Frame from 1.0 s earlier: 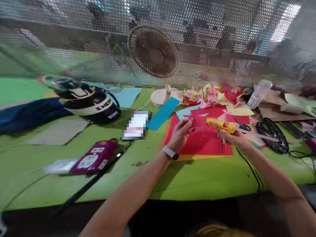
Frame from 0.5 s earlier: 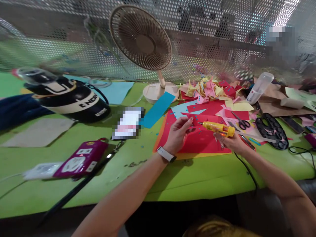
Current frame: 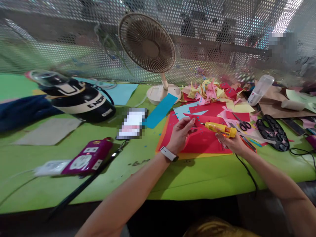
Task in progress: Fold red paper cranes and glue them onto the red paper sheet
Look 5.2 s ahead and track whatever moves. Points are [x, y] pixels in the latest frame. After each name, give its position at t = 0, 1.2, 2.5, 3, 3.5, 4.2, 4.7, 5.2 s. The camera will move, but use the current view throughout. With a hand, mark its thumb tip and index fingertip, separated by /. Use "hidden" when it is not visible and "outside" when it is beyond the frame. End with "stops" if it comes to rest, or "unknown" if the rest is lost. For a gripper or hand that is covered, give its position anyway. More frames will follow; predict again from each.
yellow hot glue gun: [221, 129] [221, 129] [221, 130] [221, 130] [220, 132] [261, 131] [270, 135] [273, 138]
metal tweezers: [225, 139] [225, 139] [225, 139] [225, 139] [225, 139] [225, 139] [225, 139] [225, 132]
red paper crane with blue dots: [195, 122] [195, 122] [196, 122] [195, 122] [197, 120] [185, 118] [182, 118] [177, 115]
left hand: [195, 121]/[191, 121] [195, 122]/[191, 122] [196, 122]/[192, 122] [196, 121]/[192, 122] [194, 120]/[191, 120] [186, 114]/[180, 115] [183, 112]/[177, 113] [176, 108]/[173, 110]
right hand: [215, 135]/[217, 138] [213, 135]/[211, 133] [213, 135]/[211, 134] [213, 135]/[211, 135] [213, 137]/[223, 138] [260, 138]/[262, 129] [266, 135]/[264, 131] [226, 139]/[219, 140]

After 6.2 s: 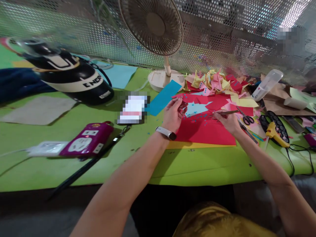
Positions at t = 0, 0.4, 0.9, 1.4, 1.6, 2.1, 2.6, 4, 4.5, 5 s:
metal tweezers: [226, 113] [227, 115] [211, 114] [210, 115] [209, 115] [210, 116] [210, 113] [208, 116] [221, 110] [229, 106]
red paper crane with blue dots: [183, 104] [183, 104] [182, 104] [181, 105] [182, 104] [183, 105] [185, 107] [185, 106] [188, 105] [198, 107]
left hand: [183, 97]/[179, 99] [182, 97]/[179, 100] [182, 97]/[179, 99] [182, 97]/[179, 99] [183, 97]/[179, 99] [183, 97]/[180, 99] [186, 99]/[182, 101] [187, 99]/[184, 101] [191, 101]/[186, 102] [197, 106]/[191, 106]
right hand: [213, 113]/[214, 114] [214, 115]/[215, 117] [198, 115]/[200, 116] [198, 115]/[199, 117] [197, 115]/[198, 117] [198, 115]/[198, 117] [198, 113]/[200, 116] [197, 116]/[197, 118] [206, 108]/[206, 110] [217, 99]/[215, 105]

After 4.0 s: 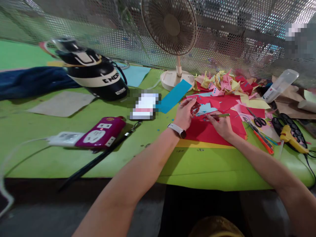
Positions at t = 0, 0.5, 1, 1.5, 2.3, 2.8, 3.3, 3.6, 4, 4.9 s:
metal tweezers: [218, 116] [233, 109] [244, 104] stops
red paper crane with blue dots: [196, 105] [199, 104] [209, 105] stops
left hand: [198, 98]/[195, 100] [202, 99]/[197, 101] [208, 104]/[202, 105] [208, 105]/[203, 105] [210, 106]/[205, 107] [211, 109]/[204, 107] stops
right hand: [207, 115]/[207, 118] [218, 106]/[217, 110] [230, 98]/[227, 104] stops

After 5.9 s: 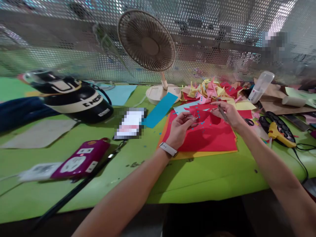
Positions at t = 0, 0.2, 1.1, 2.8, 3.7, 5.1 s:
yellow hot glue gun: [277, 134] [277, 134] [277, 134] hidden [275, 132] [229, 123]
metal tweezers: [223, 115] [222, 115] [221, 116] [226, 140] stops
red paper crane with blue dots: [198, 113] [198, 114] [200, 113] [187, 116] [193, 121] [193, 121]
left hand: [197, 119]/[191, 115] [195, 117]/[190, 115] [203, 121]/[202, 124] [200, 120]/[195, 117] [206, 123]/[204, 121] [207, 124]/[203, 124]
right hand: [210, 112]/[208, 106] [208, 113]/[207, 106] [208, 109]/[208, 105] [256, 133]/[246, 126] [274, 138]/[279, 131] [218, 133]/[218, 132]

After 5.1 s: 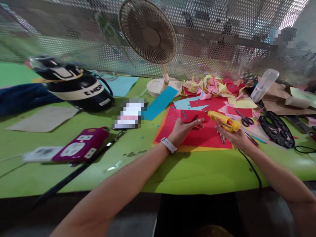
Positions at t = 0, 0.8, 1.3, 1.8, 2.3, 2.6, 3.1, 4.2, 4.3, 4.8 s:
yellow hot glue gun: [225, 120] [222, 123] [221, 123] [222, 123] [222, 124] [222, 124] [222, 124] [220, 125] [222, 124] [268, 131]
red paper crane with blue dots: [190, 117] [190, 118] [190, 118] [190, 118] [190, 119] [190, 118] [190, 119] [188, 120] [187, 119] [183, 113]
left hand: [204, 120]/[201, 120] [206, 122]/[202, 121] [206, 122]/[202, 121] [206, 122]/[202, 122] [206, 123]/[202, 122] [207, 123]/[202, 121] [206, 122]/[202, 122] [202, 121]/[199, 119] [201, 120]/[198, 119] [200, 117]/[196, 115]
right hand: [214, 130]/[215, 129] [215, 131]/[215, 130] [214, 132]/[215, 130] [214, 131]/[216, 129] [215, 131]/[216, 130] [214, 132]/[216, 130] [214, 132]/[215, 130] [214, 131]/[222, 134] [217, 127]/[226, 132] [266, 137]/[268, 130]

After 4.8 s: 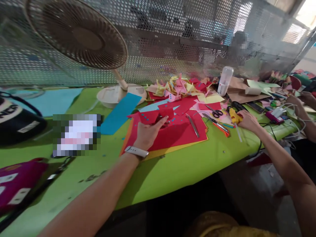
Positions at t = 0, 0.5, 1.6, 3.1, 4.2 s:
yellow hot glue gun: [235, 117] [240, 121] [243, 122] stops
metal tweezers: [193, 125] [193, 125] [201, 115] [189, 113] [189, 108]
red paper crane with blue dots: [149, 117] [149, 116] [131, 112] [140, 115] [150, 119]
left hand: [169, 117]/[165, 117] [168, 115]/[163, 115] [152, 108]/[151, 108] [156, 112]/[154, 113] [170, 118]/[168, 119]
right hand: [235, 122]/[235, 116] [243, 126]/[241, 119] [206, 110]/[207, 108] [183, 113]/[184, 115] [185, 107]/[186, 109]

